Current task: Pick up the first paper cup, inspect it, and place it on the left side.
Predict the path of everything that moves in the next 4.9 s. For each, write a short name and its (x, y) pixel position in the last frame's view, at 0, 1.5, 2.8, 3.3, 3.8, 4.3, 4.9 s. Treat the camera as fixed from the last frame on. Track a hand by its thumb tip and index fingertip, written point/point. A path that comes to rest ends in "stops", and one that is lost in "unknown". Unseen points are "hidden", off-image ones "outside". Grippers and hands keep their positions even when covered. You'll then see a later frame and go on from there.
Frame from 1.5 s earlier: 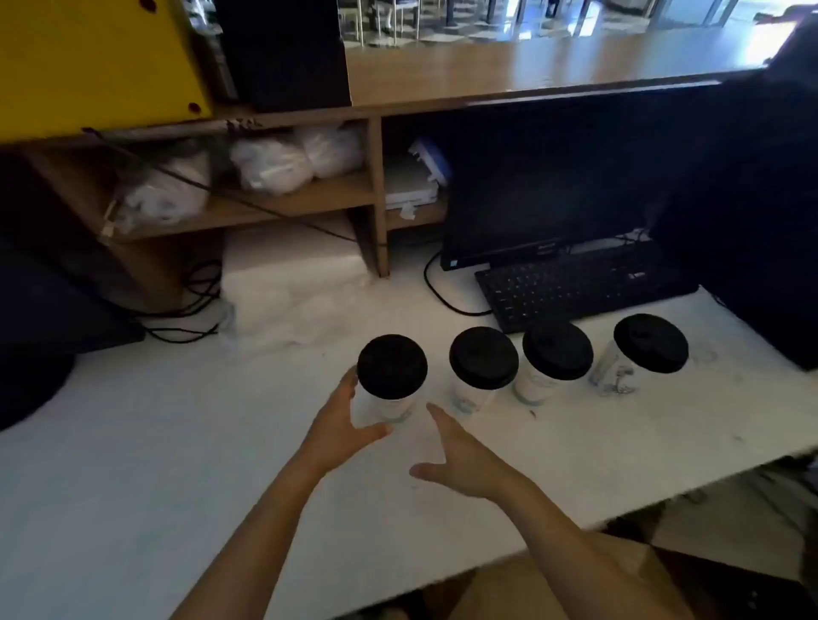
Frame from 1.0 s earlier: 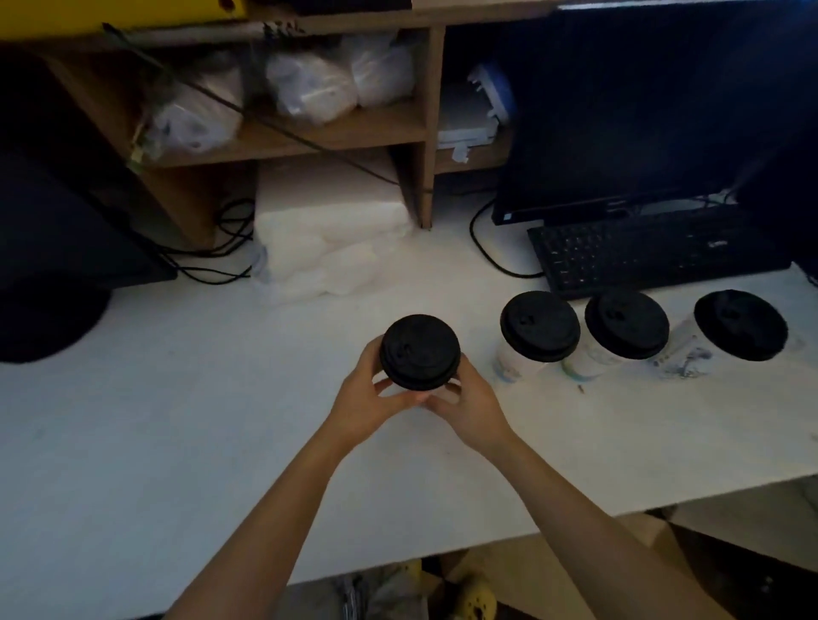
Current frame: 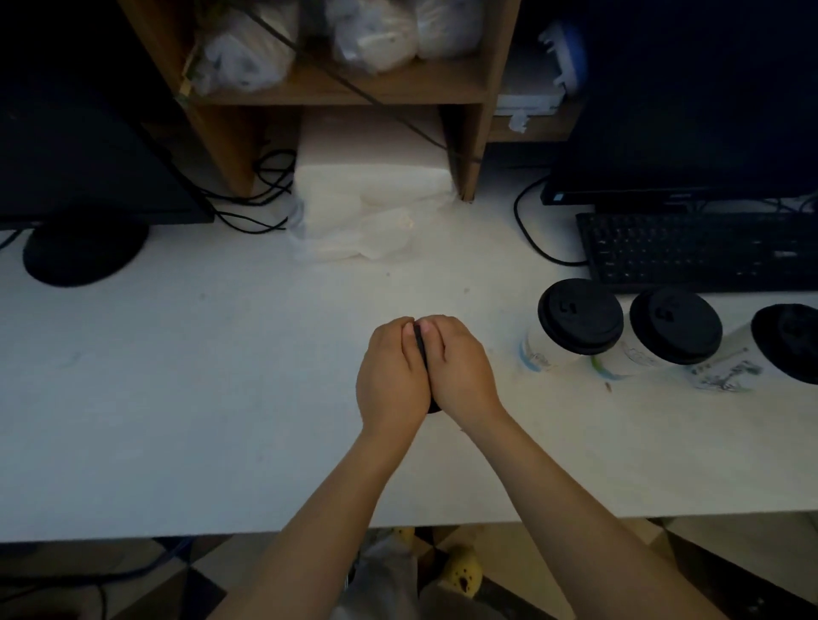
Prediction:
white paper cup with black lid: (426, 375) (419, 394) (427, 399) (419, 405) (422, 397) (567, 238) (654, 195)
left hand: (401, 325)/(418, 330) (420, 324)/(436, 331) (446, 351)/(421, 331) (439, 343)/(433, 321) (462, 337)/(452, 317) (678, 141)/(575, 80) (627, 247)/outside
right hand: (426, 321)/(411, 333) (443, 338)/(420, 348) (388, 435)/(417, 388) (393, 434)/(417, 389) (395, 431)/(415, 372) (553, 307)/(622, 206) outside/(679, 176)

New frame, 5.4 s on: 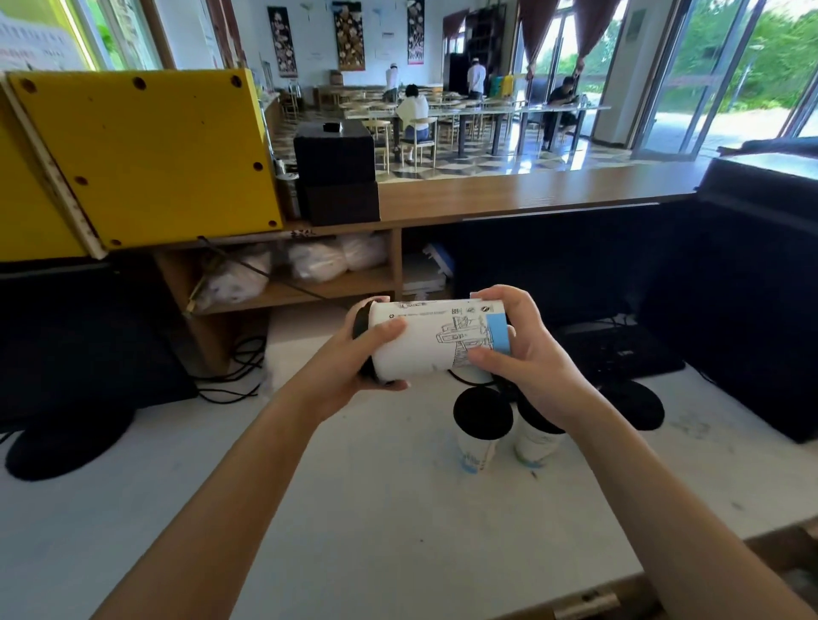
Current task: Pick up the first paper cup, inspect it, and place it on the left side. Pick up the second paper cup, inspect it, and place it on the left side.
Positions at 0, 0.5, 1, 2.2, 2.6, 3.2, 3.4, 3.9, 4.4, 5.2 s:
white paper cup with black lid: (432, 339) (439, 339) (436, 335) (420, 282) (422, 275) (439, 232) (434, 223) (357, 306) (316, 417) (312, 430)
left hand: (402, 318)/(394, 294) (424, 353)/(397, 270) (423, 364)/(396, 290) (439, 331)/(407, 294) (392, 299)/(421, 305) (442, 224)/(433, 192) (434, 223)/(428, 185) (363, 318)/(352, 279) (323, 434)/(301, 400) (305, 461)/(290, 441)
right hand: (466, 351)/(474, 296) (479, 333)/(466, 324) (489, 319)/(458, 336) (399, 262)/(423, 246) (434, 257)/(450, 256) (422, 278)/(445, 231) (415, 268)/(440, 224) (350, 345)/(367, 306) (313, 456)/(322, 413) (334, 465)/(336, 429)

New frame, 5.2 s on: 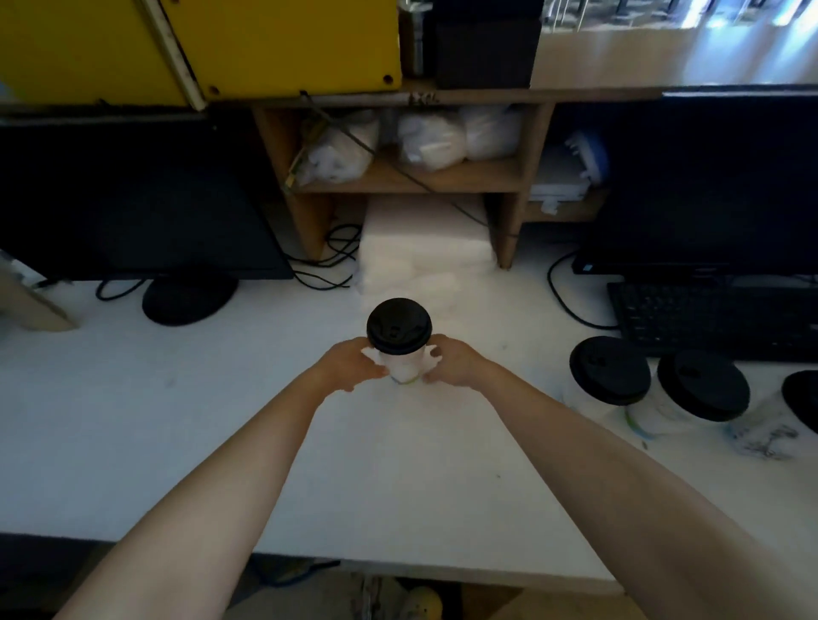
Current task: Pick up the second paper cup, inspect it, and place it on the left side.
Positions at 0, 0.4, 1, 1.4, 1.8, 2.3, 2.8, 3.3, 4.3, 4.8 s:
white paper cup with black lid: (601, 382) (601, 382) (601, 376) (547, 372) (482, 408) (478, 410) (480, 408) (481, 413) (485, 422) (496, 425)
left hand: (390, 369)/(377, 344) (476, 421)/(464, 394) (595, 401)/(578, 349) (545, 395)/(525, 344) (486, 435)/(461, 382) (441, 364)/(446, 351) (456, 363)/(472, 368) (476, 323)/(466, 348) (514, 368)/(496, 355) (521, 370)/(509, 363)
right hand: (418, 379)/(424, 342) (532, 447)/(536, 428) (585, 405)/(606, 378) (535, 399)/(554, 365) (477, 435)/(490, 395) (504, 358)/(488, 352) (489, 362)/(468, 363) (508, 400)/(512, 394) (512, 403)/(502, 380) (473, 457)/(487, 399)

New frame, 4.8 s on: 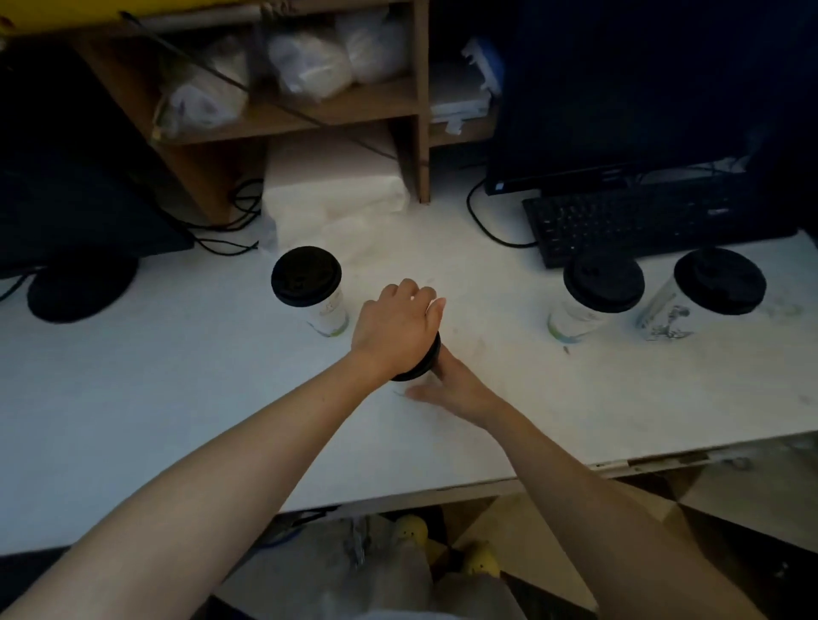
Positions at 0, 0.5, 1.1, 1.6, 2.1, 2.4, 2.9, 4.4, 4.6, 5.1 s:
white paper cup with black lid: (415, 357) (412, 356) (403, 366) (399, 371) (424, 293) (456, 155) outside (513, 39) (515, 32) (501, 19)
left hand: (434, 298)/(427, 294) (427, 287)/(417, 276) (435, 307)/(428, 302) (426, 318)/(423, 312) (500, 226)/(482, 231) outside outside (470, 49)/outside (484, 96)/outside (424, 2)/outside
right hand: (402, 392)/(412, 334) (389, 386)/(412, 341) (386, 397)/(406, 348) (376, 399)/(392, 356) (396, 326)/(425, 271) (416, 209)/(465, 141) (506, 79)/outside outside/(558, 11) outside/(564, 14) outside

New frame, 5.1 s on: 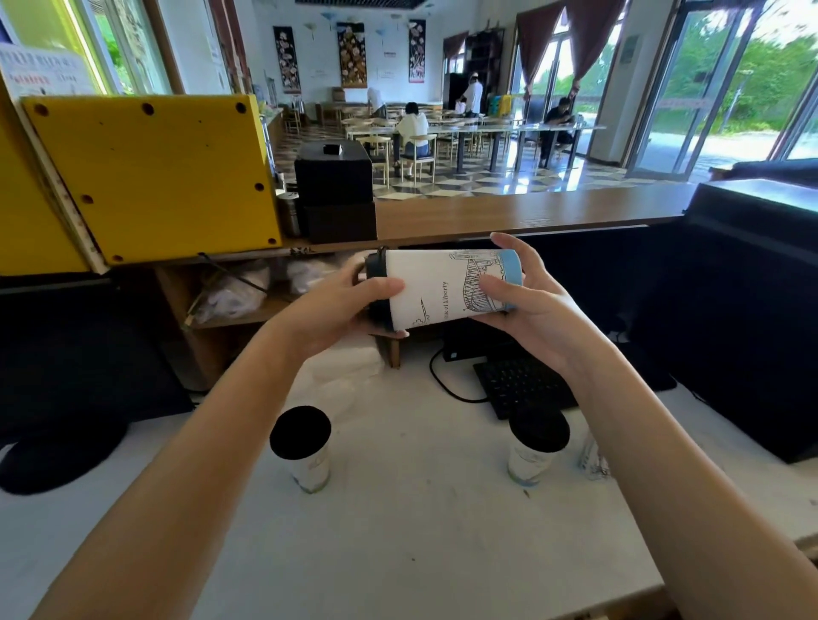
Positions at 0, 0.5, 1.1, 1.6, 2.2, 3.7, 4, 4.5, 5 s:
white paper cup with black lid: (442, 286) (440, 248) (414, 252) (417, 249) (403, 247) (368, 384) (361, 420) (361, 427) (361, 428)
left hand: (406, 283)/(399, 257) (431, 308)/(404, 257) (427, 316)/(406, 274) (428, 301)/(405, 265) (373, 239)/(382, 248) (381, 396)/(356, 378) (375, 434)/(351, 418) (374, 442)/(351, 422) (409, 488)/(402, 479)
right hand: (479, 280)/(485, 241) (467, 211)/(459, 204) (395, 228)/(406, 210) (401, 226)/(411, 210) (424, 275)/(435, 244) (366, 415)/(381, 386) (358, 455)/(373, 420) (358, 464)/(372, 422) (437, 483)/(434, 477)

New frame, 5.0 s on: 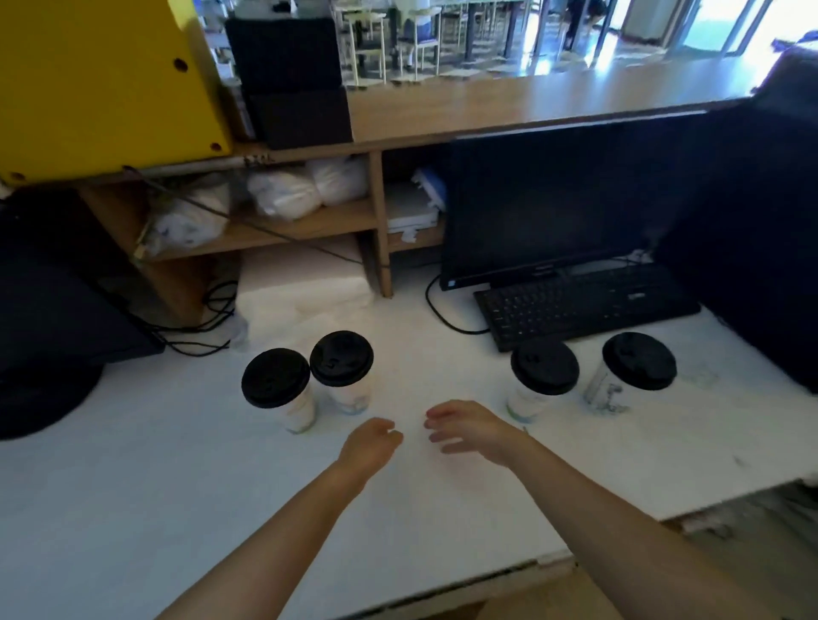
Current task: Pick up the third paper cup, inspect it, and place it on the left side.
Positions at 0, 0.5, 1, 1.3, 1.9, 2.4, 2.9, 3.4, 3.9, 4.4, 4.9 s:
white paper cup with black lid: (539, 378) (539, 378) (533, 371) (495, 352) (339, 476) (336, 480) (337, 478) (358, 480) (367, 477) (368, 480) (382, 486)
left hand: (398, 432)/(392, 419) (533, 409)/(507, 351) (542, 396)/(524, 341) (506, 383)/(487, 323) (354, 515)/(324, 447) (269, 469)/(263, 439) (304, 445)/(321, 441) (324, 403)/(329, 425) (336, 434)/(354, 437) (373, 431)/(383, 419) (398, 456)/(391, 442)
right hand: (428, 427)/(425, 420) (546, 416)/(563, 392) (530, 399)/(542, 346) (490, 385)/(500, 325) (343, 515)/(345, 446) (376, 432)/(359, 420) (332, 434)/(320, 439) (385, 455)/(381, 453) (369, 430)/(354, 433) (409, 457)/(390, 437) (352, 523)/(369, 452)

